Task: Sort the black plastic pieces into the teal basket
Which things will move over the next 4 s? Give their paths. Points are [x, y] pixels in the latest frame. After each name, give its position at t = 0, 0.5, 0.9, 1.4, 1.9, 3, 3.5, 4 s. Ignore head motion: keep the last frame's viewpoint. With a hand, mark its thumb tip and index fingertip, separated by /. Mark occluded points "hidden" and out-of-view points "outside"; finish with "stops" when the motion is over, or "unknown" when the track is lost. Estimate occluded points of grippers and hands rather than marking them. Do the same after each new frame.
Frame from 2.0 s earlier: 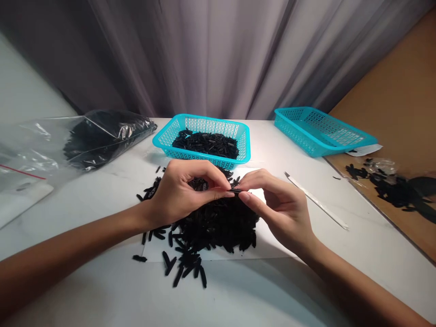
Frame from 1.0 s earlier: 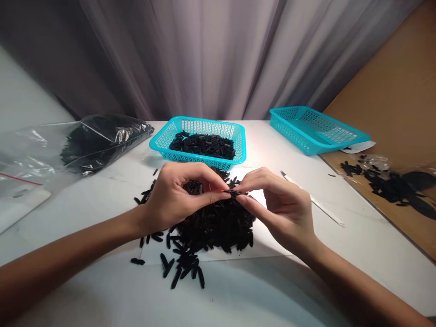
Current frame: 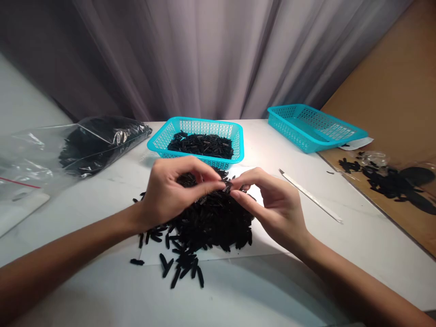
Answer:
small black plastic piece: hidden hidden [227, 192] [223, 189] [225, 188] [238, 185] [409, 116] [225, 190]
left hand: [219, 173]/[213, 171] [213, 188]/[218, 174] [222, 196]/[223, 190] [216, 187]/[219, 187] [217, 186]/[218, 188] [225, 190]/[224, 184] [220, 182]/[217, 177] [225, 192]/[228, 189]
right hand: [233, 190]/[230, 188] [226, 199]/[220, 187] [227, 195]/[219, 192] [225, 192]/[222, 188] [228, 192]/[225, 192] [253, 175]/[251, 171] [406, 114]/[409, 102] [224, 192]/[226, 189]

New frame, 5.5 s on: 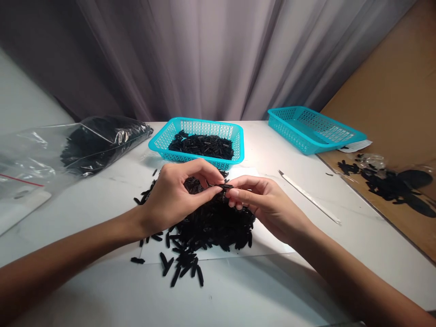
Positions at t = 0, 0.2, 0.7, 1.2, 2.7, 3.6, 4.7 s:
small black plastic piece: hidden hidden hidden hidden hidden [204, 180] [205, 189]
left hand: [221, 189]/[222, 185] [219, 186]/[221, 179] [203, 190]/[202, 163] [174, 197]/[178, 176] [174, 197]/[178, 178] [201, 180]/[202, 184] [199, 192]/[199, 191]
right hand: [229, 191]/[227, 191] [230, 188]/[227, 190] [218, 153]/[216, 139] [221, 148]/[215, 141] [206, 175]/[207, 175] [209, 181]/[210, 181] [207, 189]/[210, 190]

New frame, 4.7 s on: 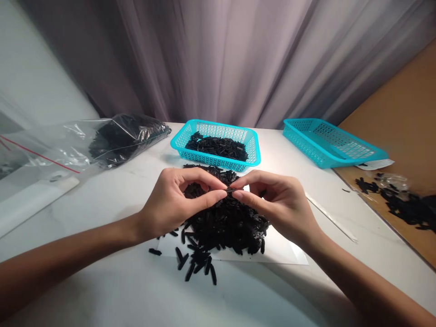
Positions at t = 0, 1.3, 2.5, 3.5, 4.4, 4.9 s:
bunch of black plastic pieces: hidden hidden [217, 157] [235, 174] [244, 173] [243, 172]
left hand: [225, 193]/[225, 192] [199, 226]/[207, 167] [203, 187]/[206, 154] [219, 179]/[223, 176] [227, 154]/[231, 148] [221, 157]/[227, 137]
right hand: [233, 191]/[233, 192] [206, 231]/[204, 172] [203, 161]/[208, 164] [222, 171]/[223, 177] [233, 167]/[230, 176] [233, 168]/[230, 176]

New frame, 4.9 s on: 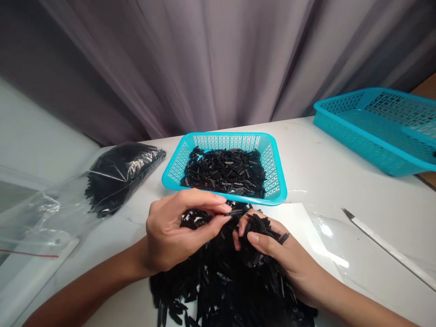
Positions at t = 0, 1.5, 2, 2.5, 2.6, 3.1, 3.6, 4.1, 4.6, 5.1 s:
small black plastic piece: [234, 212] [227, 206] hidden hidden hidden hidden [230, 184] [228, 186] [223, 175] [227, 184]
left hand: [222, 218]/[222, 201] [228, 247]/[247, 259] [214, 172]/[223, 157] [220, 174]/[205, 144] [221, 177]/[206, 145] [226, 187]/[213, 150] [228, 190]/[214, 152] [227, 194]/[216, 153] [221, 180]/[207, 147] [226, 191]/[212, 150]

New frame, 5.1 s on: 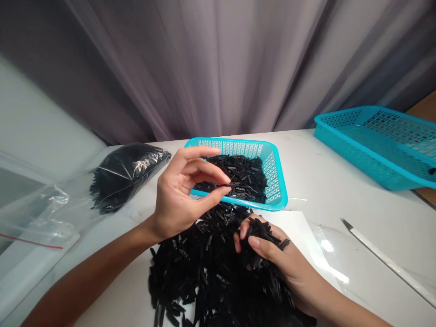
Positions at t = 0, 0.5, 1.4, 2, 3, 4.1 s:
small black plastic piece: [233, 184] [234, 185] [231, 181] [220, 170] [227, 181] [229, 192]
left hand: [231, 192]/[222, 152] [232, 194]/[221, 153] [229, 185]/[213, 159] [211, 173]/[200, 149] [217, 184]/[215, 161] [230, 201]/[222, 161]
right hand: [246, 232]/[242, 240] [245, 231]/[242, 239] [228, 186]/[226, 201] [233, 189]/[233, 186] [237, 189]/[236, 191] [235, 193]/[236, 197]

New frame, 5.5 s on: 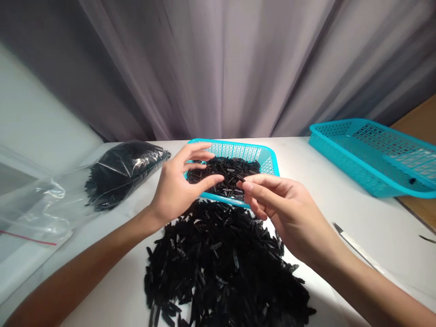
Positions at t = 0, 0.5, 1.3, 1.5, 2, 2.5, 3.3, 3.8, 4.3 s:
small black plastic piece: [240, 180] [235, 188] [231, 194] [231, 194] [247, 179] [246, 183] [236, 193] hidden hidden
left hand: [224, 179]/[216, 152] [230, 187]/[228, 184] [217, 190]/[223, 194] [215, 193]/[223, 194] [213, 187]/[223, 191] [223, 189]/[221, 184] [229, 192]/[234, 192] [211, 169]/[212, 165] [221, 200]/[222, 197]
right hand: [242, 184]/[244, 197] [235, 194]/[235, 193] [237, 199]/[236, 202] [238, 199]/[236, 202] [249, 182]/[253, 194] [246, 189]/[249, 192] [239, 201]/[236, 199] [225, 223]/[220, 204] [214, 237]/[214, 234]

